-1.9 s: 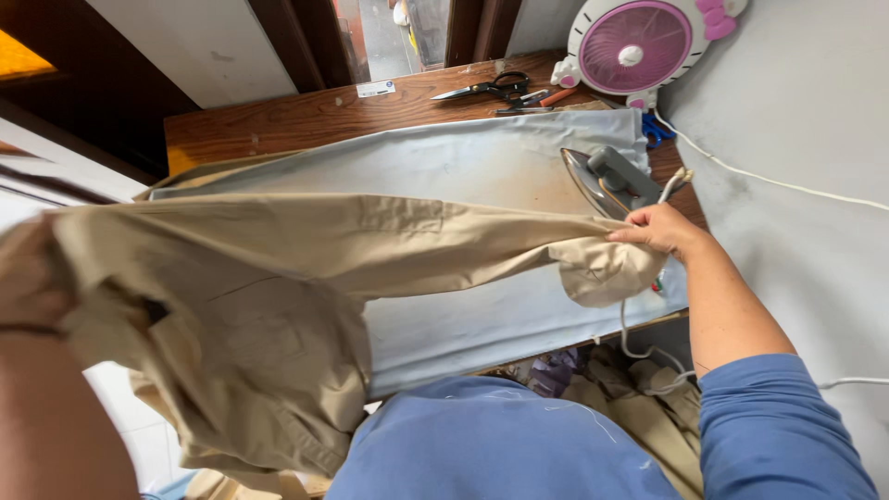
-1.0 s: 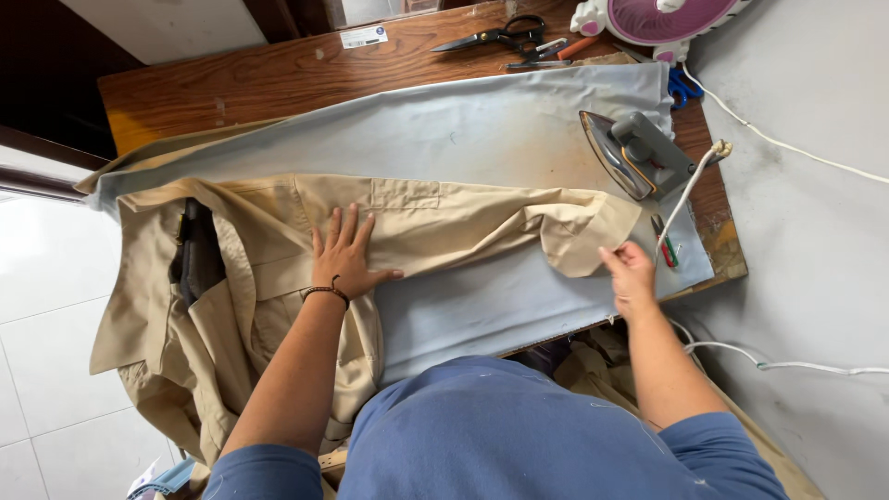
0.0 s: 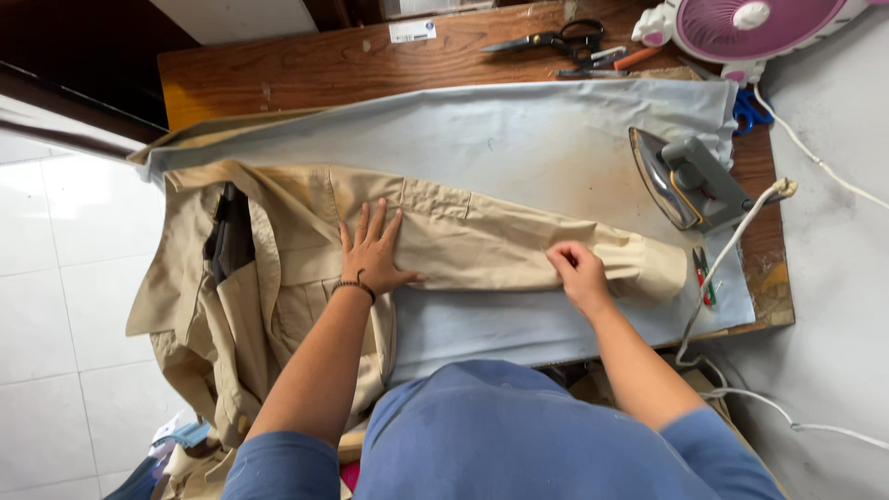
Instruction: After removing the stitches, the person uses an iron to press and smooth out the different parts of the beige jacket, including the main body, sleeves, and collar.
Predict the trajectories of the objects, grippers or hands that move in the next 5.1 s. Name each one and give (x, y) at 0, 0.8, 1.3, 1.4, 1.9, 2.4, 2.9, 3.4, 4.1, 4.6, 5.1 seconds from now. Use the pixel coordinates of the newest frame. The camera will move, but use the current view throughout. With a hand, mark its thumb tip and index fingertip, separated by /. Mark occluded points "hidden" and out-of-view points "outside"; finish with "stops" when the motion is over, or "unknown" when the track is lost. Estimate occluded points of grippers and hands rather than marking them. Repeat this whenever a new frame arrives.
beige jacket: (313, 261) (316, 247) (325, 250) (325, 250) (344, 237) (364, 241) (361, 250) (362, 251) (344, 247) (353, 243) (349, 239)
grey electric iron: (686, 181) (686, 181) (686, 181) (686, 181) (686, 181) (686, 181) (686, 181) (686, 181) (686, 181) (686, 181) (714, 192)
left hand: (421, 272)/(401, 215) (442, 213)/(438, 215) (440, 260)/(438, 254) (430, 246)/(436, 239) (561, 253)/(570, 245) (578, 314)/(624, 229) (570, 327)/(601, 248) (566, 331)/(597, 311) (596, 276)/(608, 249) (624, 301)/(650, 265) (628, 296)/(646, 267)
right hand: (546, 258)/(548, 259) (640, 469)/(639, 473) (653, 336)/(654, 338) (689, 294)/(695, 291) (680, 271)/(665, 281) (595, 315)/(628, 311) (582, 338)/(611, 337) (604, 335)/(636, 302) (658, 261)/(658, 273) (696, 223)/(717, 202) (716, 185)/(740, 169)

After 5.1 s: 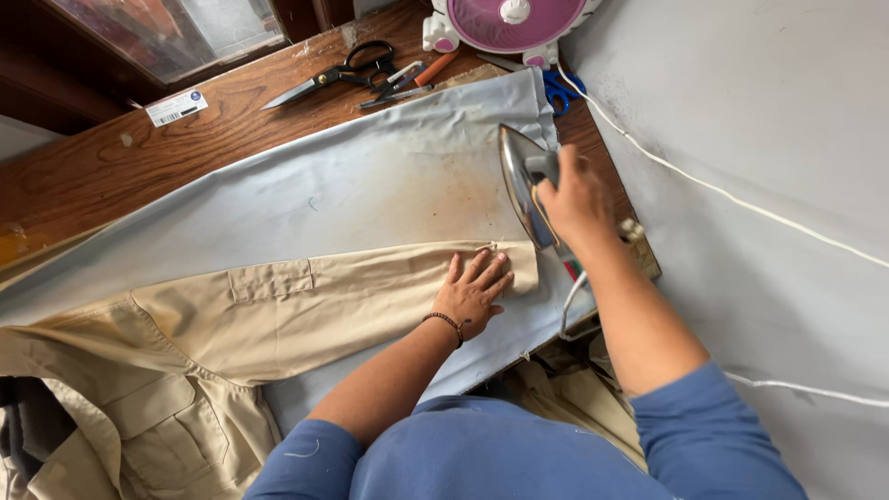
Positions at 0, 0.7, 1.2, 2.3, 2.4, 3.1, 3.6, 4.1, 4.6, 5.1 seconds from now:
grey electric iron: (542, 192) (523, 280) (515, 266) (517, 280) (514, 288) (523, 269) (391, 318) (430, 295) (303, 306) (252, 331)
left hand: (502, 311)/(511, 275) (467, 306)/(483, 282) (316, 390)/(300, 353) (263, 432)/(271, 395) (264, 431)/(273, 394) (256, 440)/(269, 399) (254, 451)/(269, 405) (251, 453)/(268, 407) (252, 451)/(266, 413) (254, 442)/(262, 413)
right hand: (539, 187)/(556, 165) (518, 264)/(542, 260) (508, 240)/(533, 244) (512, 252)/(537, 252) (507, 261)/(534, 259) (517, 236)/(546, 233) (368, 312)/(392, 281) (407, 280)/(436, 260) (274, 306)/(288, 275) (222, 336)/(234, 294)

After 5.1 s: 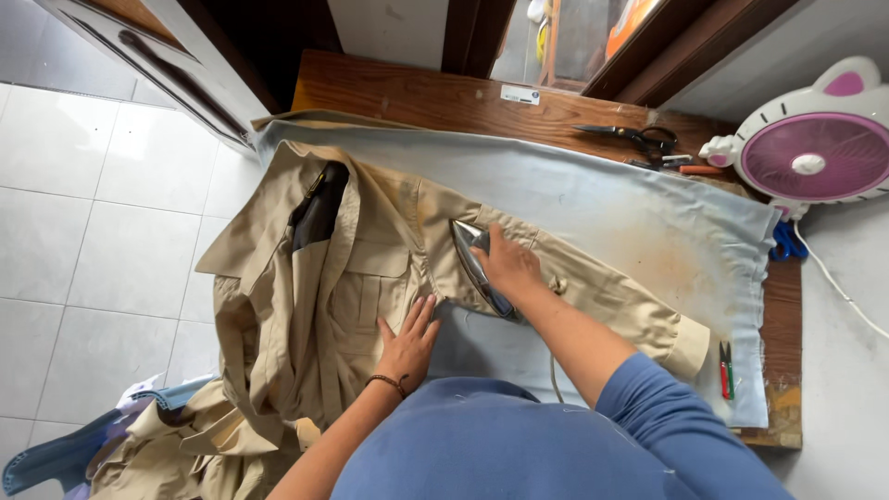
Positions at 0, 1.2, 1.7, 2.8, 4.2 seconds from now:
grey electric iron: (485, 267) (440, 243) (464, 236) (484, 290) (572, 290)
left hand: (422, 345)/(437, 330) (417, 368)/(431, 334) (421, 276)/(422, 274) (385, 341)/(373, 365) (399, 355)/(405, 343)
right hand: (474, 254)/(494, 234) (444, 223)/(458, 209) (468, 223)/(485, 206) (485, 301)/(498, 286) (569, 272)/(592, 265)

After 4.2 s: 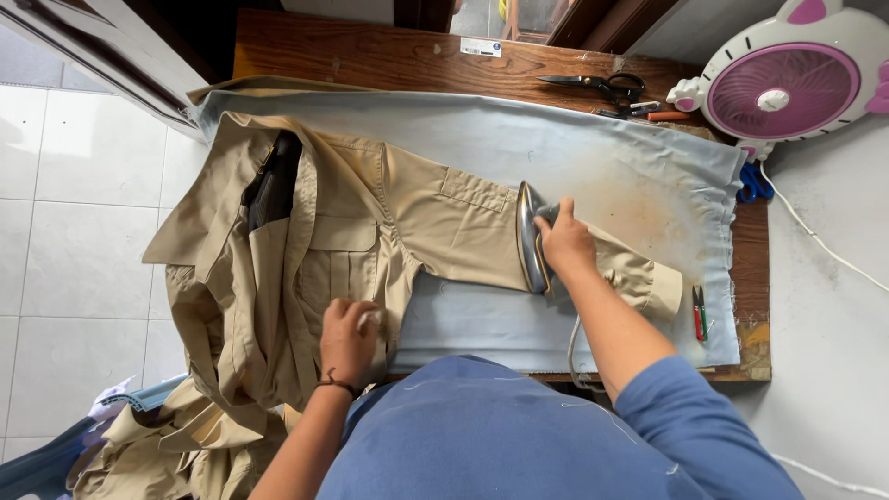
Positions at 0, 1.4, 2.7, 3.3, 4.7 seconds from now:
beige jacket: (358, 239) (368, 237) (334, 285) (348, 305) (487, 348)
grey electric iron: (540, 236) (560, 252) (633, 186) stops
left hand: (373, 323)/(378, 310) (388, 318)/(394, 309) (257, 299)/(247, 282) (259, 357)/(257, 348) (311, 356)/(310, 340)
right hand: (538, 221)/(562, 212) (558, 231)/(583, 223) (309, 257)/(323, 217) (479, 245)/(481, 198) (659, 308)/(697, 292)

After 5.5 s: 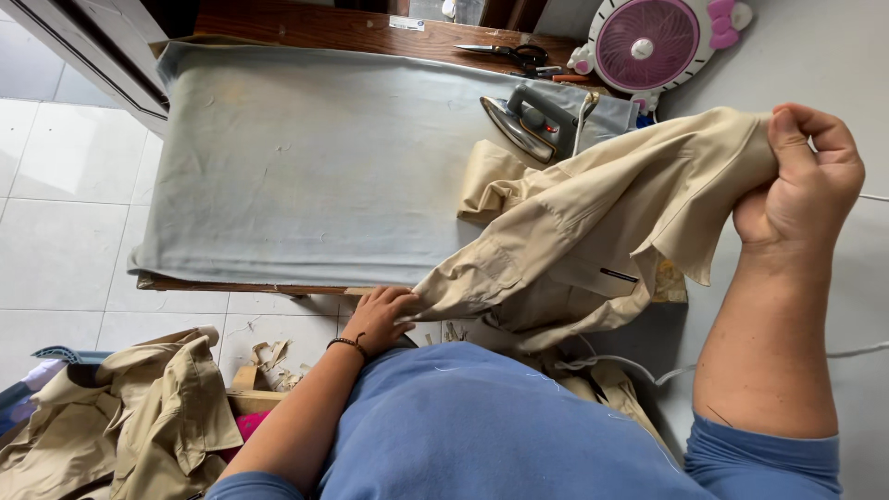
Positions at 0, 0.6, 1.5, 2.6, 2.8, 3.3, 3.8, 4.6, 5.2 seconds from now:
beige jacket: (583, 229) (533, 208) (540, 190) (490, 197) (488, 205) (487, 206) (483, 200) (518, 181) (478, 129)
left hand: (411, 325)/(416, 294) (461, 312)/(446, 275) (365, 278)/(347, 245) (297, 221)/(293, 200) (232, 261)/(218, 248) (223, 293)/(200, 306) (201, 278)/(180, 252) (291, 148)/(280, 137) (274, 154)/(269, 150)
right hand: (782, 112)/(791, 115) (618, 73)/(633, 64) (698, 11)/outside (553, 172)/(554, 159) (507, 205)/(506, 171) (499, 204)/(501, 182) (521, 175)/(521, 164) (649, 170)/(651, 164) (325, 163)/(312, 151)

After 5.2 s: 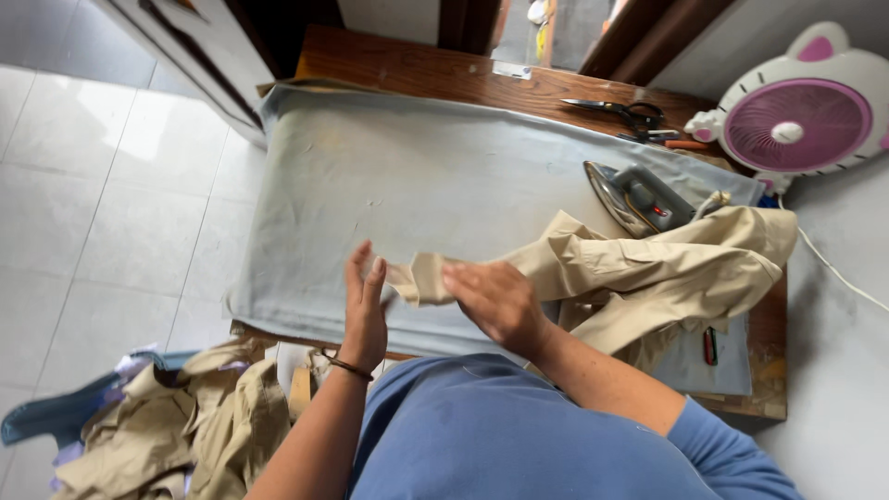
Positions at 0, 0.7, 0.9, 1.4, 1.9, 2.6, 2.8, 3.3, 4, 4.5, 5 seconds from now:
beige jacket: (625, 278) (620, 298) (615, 300) (616, 300) (612, 296) (626, 292) (629, 286) (610, 280) (706, 314) (598, 262) (611, 259)
left hand: (395, 265)/(383, 246) (402, 309)/(406, 298) (394, 317)/(408, 303) (415, 325)/(417, 340) (382, 321)/(386, 273) (371, 347)/(415, 314) (391, 321)/(415, 319) (264, 240)/(267, 249) (324, 241)/(326, 246) (299, 223)/(297, 228) (318, 176)/(317, 182)
right hand: (451, 292)/(441, 281) (449, 374)/(448, 355) (448, 381)/(446, 349) (428, 346)/(425, 343) (409, 339)/(420, 297) (418, 318)/(427, 283) (430, 303)/(430, 268) (696, 253)/(696, 247) (842, 264)/(859, 259) (540, 281)/(543, 281) (570, 297)/(565, 282)

